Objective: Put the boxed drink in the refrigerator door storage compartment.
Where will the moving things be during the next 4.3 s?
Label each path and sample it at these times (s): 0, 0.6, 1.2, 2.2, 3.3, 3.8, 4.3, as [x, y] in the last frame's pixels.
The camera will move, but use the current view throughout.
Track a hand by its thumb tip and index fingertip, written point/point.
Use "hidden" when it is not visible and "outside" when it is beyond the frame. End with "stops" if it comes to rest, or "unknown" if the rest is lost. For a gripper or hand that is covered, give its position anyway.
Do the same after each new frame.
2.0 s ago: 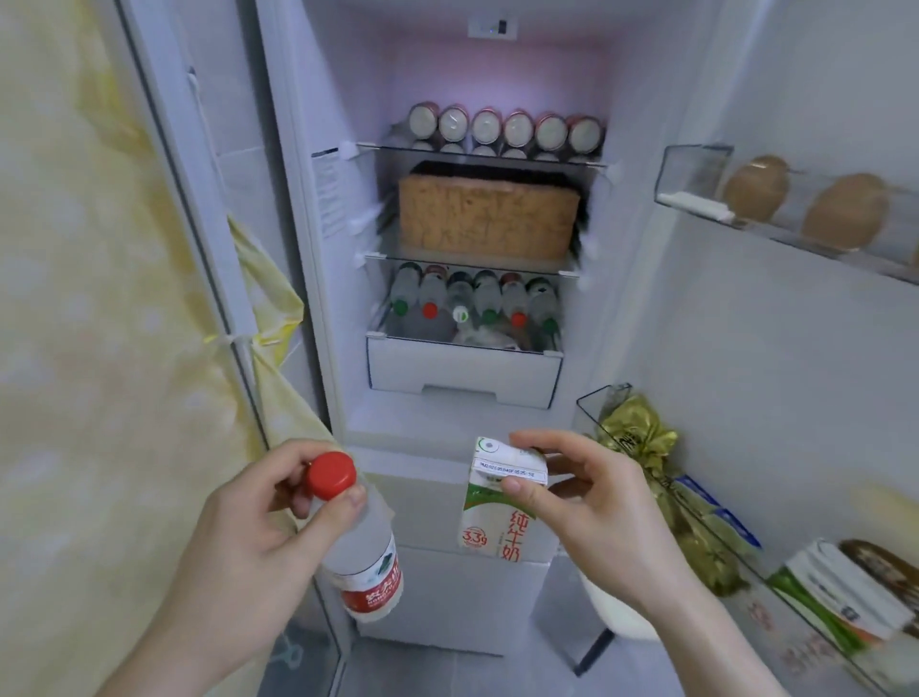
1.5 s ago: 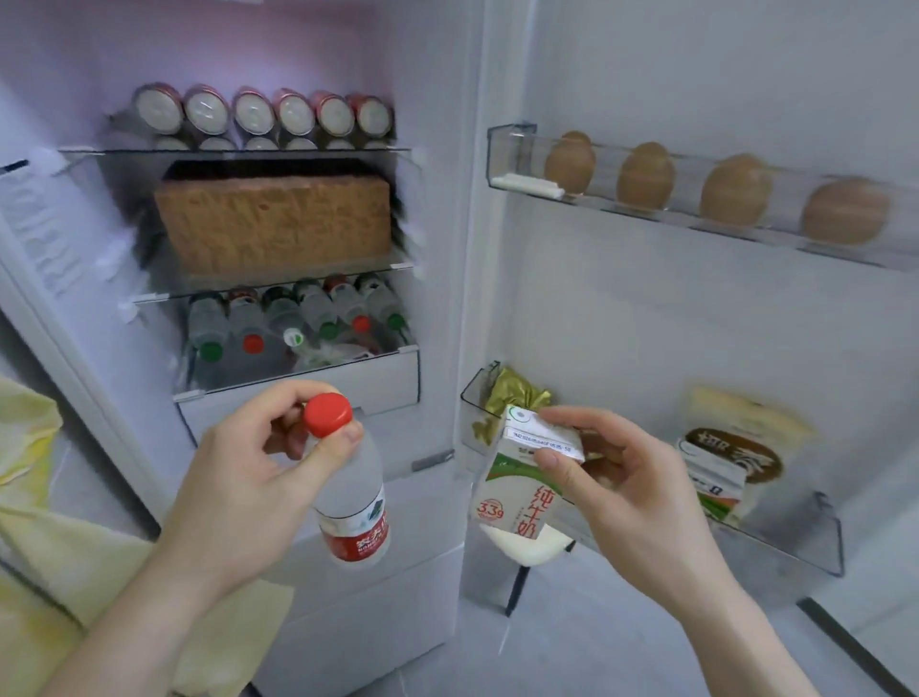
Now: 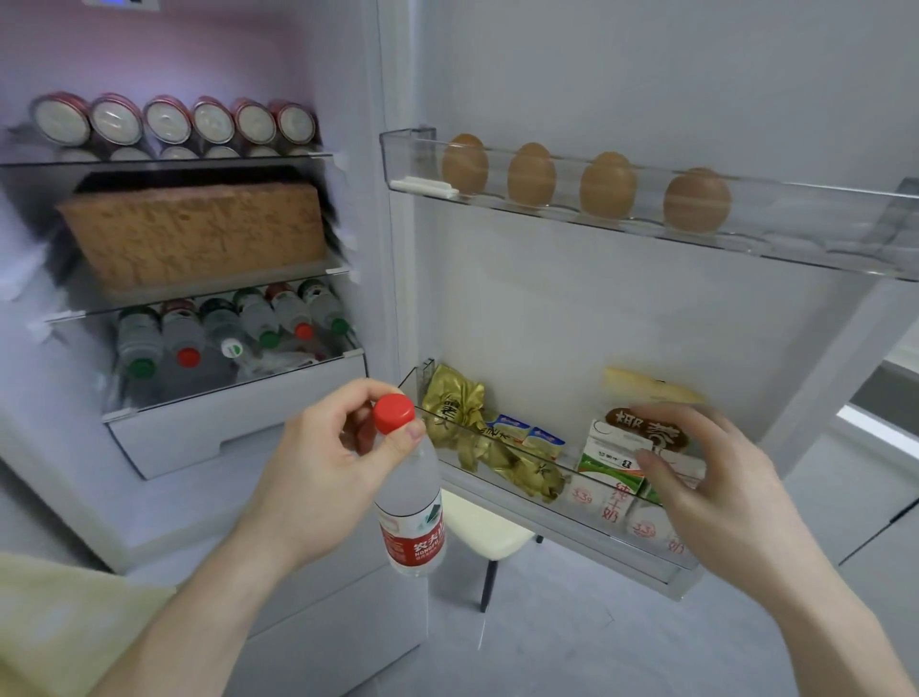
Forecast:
white and green milk carton: [663, 506] [607, 497] hidden hidden hidden hidden hidden
red-capped water bottle: [408, 492] [219, 476] [186, 371] [292, 310] [311, 293] [298, 284] [298, 284]
left hand: [422, 422]/[408, 408] [224, 404]/[209, 415] [139, 373]/[138, 374] [184, 322]/[165, 275] [169, 317]/[164, 269] [169, 325]/[162, 271] [202, 466]/[180, 419]
right hand: [643, 455]/[628, 414] [351, 461]/[348, 390] [264, 402]/[256, 379] [275, 321]/[308, 301] [297, 304]/[307, 304] [256, 355]/[273, 311] [282, 453]/[295, 402]

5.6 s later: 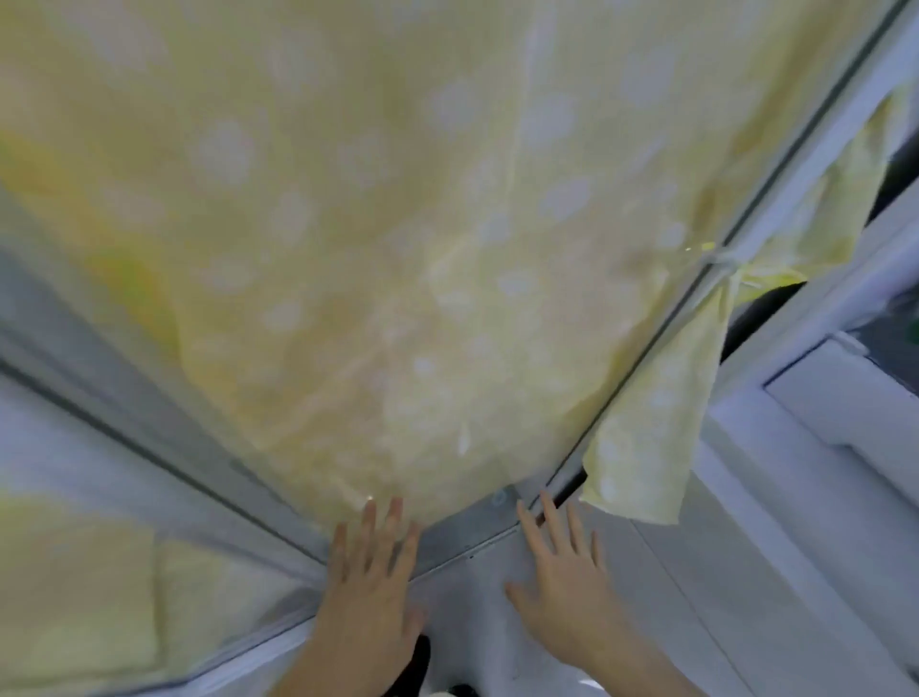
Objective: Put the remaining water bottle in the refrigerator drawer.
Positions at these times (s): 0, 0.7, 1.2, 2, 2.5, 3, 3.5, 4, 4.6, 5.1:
left hand: [414, 630]/[402, 544] outside unknown
right hand: [498, 572]/[519, 494] outside outside unknown

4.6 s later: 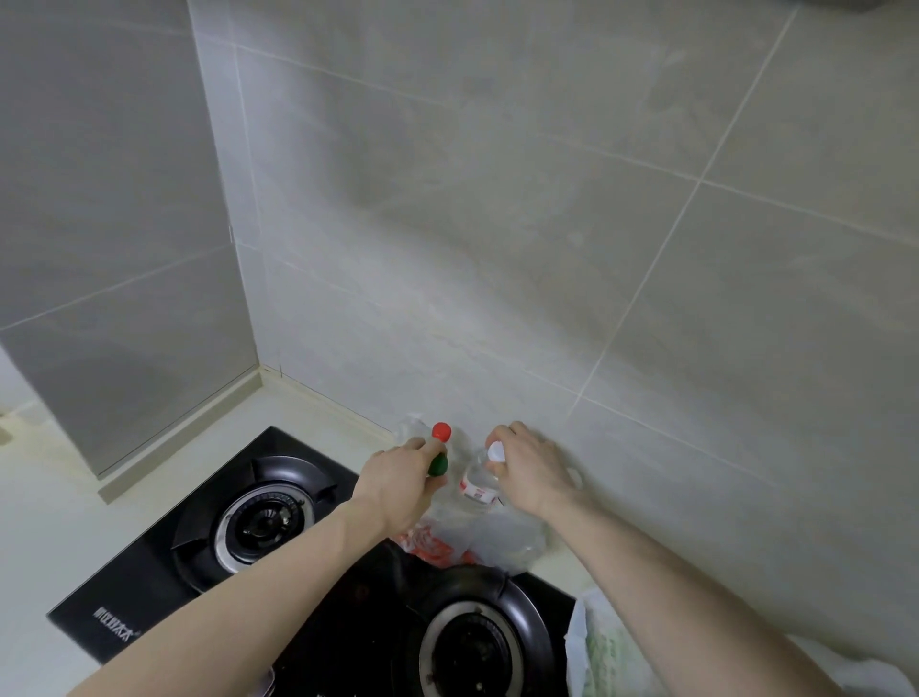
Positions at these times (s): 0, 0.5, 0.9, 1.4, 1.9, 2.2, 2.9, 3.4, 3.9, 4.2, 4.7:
green-capped water bottle: [428, 496] [461, 486] outside outside outside outside hidden hidden hidden hidden hidden
white-capped water bottle: [481, 481] [560, 481] outside outside outside outside hidden hidden hidden hidden hidden
left hand: [446, 469]/[439, 455] [491, 474]/[480, 445] outside outside outside outside unknown
right hand: [496, 460]/[491, 444] [610, 474]/[609, 452] outside outside outside outside unknown

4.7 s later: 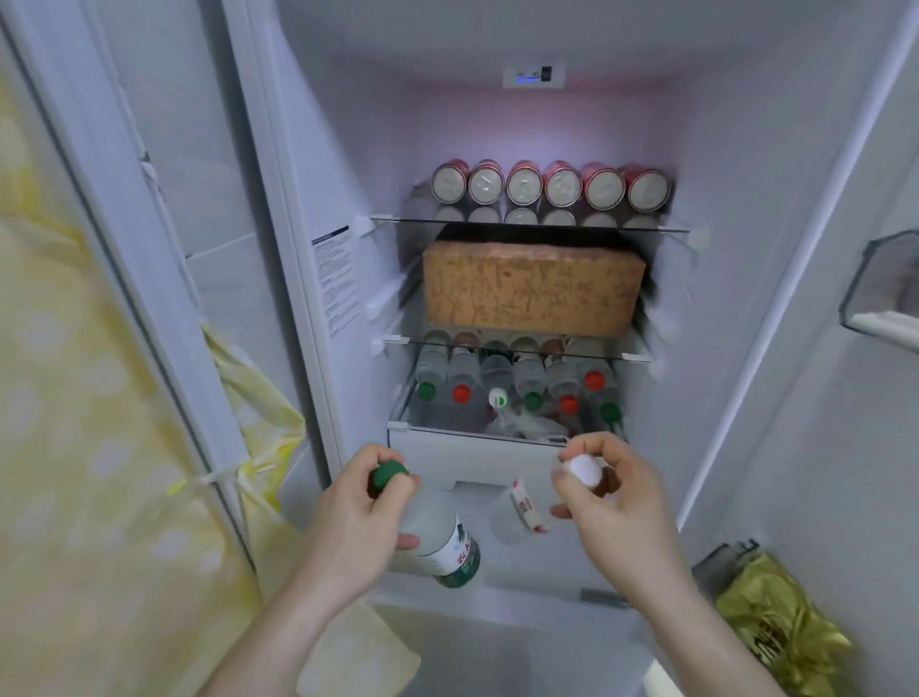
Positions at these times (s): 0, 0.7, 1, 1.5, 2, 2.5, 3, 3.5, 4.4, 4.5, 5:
green-capped water bottle: [428, 529] [444, 391] [453, 371] [452, 361] [461, 355] [476, 361] [491, 352] [507, 353] stops
white-capped water bottle: [531, 503] [551, 385] [552, 377] [541, 358] stops
left hand: [406, 475]/[407, 481] [420, 375]/[417, 374] [426, 358]/[423, 358] [424, 362]/[420, 362] [438, 363]/[432, 360] [485, 391]/[468, 389] [506, 369]/[484, 363] [522, 367]/[498, 341] [457, 434]/[463, 395] [439, 460]/[440, 414] [377, 588]/[368, 513]
right hand: [560, 475]/[562, 469] [561, 421]/[570, 416] [553, 407]/[559, 402] [532, 383]/[535, 384] [542, 383]/[548, 372] [536, 393]/[553, 365] [541, 391]/[554, 364] [540, 399]/[555, 365] [518, 450]/[533, 402] [509, 480]/[523, 429] [421, 530]/[429, 459]

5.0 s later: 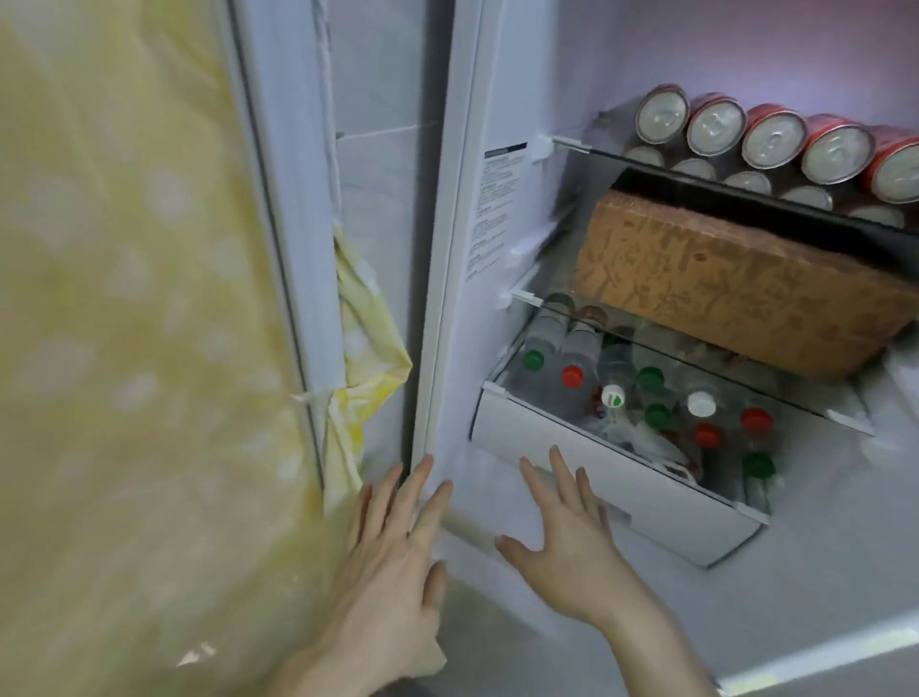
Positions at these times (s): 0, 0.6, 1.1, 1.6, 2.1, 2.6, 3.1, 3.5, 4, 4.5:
left hand: [436, 572]/[445, 487] outside unknown
right hand: [498, 527]/[525, 449] outside unknown

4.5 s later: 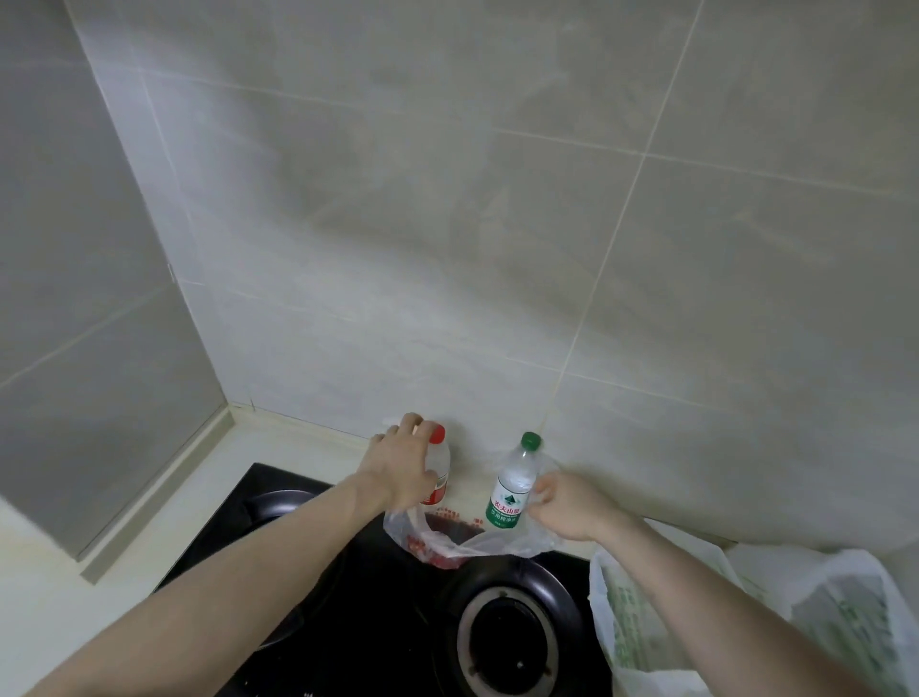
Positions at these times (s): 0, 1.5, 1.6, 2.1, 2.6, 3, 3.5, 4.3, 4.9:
red-capped water bottle: [434, 467] [436, 487] [436, 489] [407, 464] [297, 679] outside outside hidden hidden
green-capped water bottle: [514, 483] [499, 505] [503, 504] [509, 500] [479, 646] outside outside hidden hidden
left hand: [432, 472]/[436, 424] [439, 472]/[442, 465] [436, 476]/[442, 467] [405, 454]/[404, 437] [314, 666]/[315, 646] outside outside unknown
right hand: [534, 509]/[534, 502] [513, 481]/[508, 479] [519, 488]/[513, 492] [530, 482]/[523, 479] [506, 625]/[494, 621] outside outside unknown

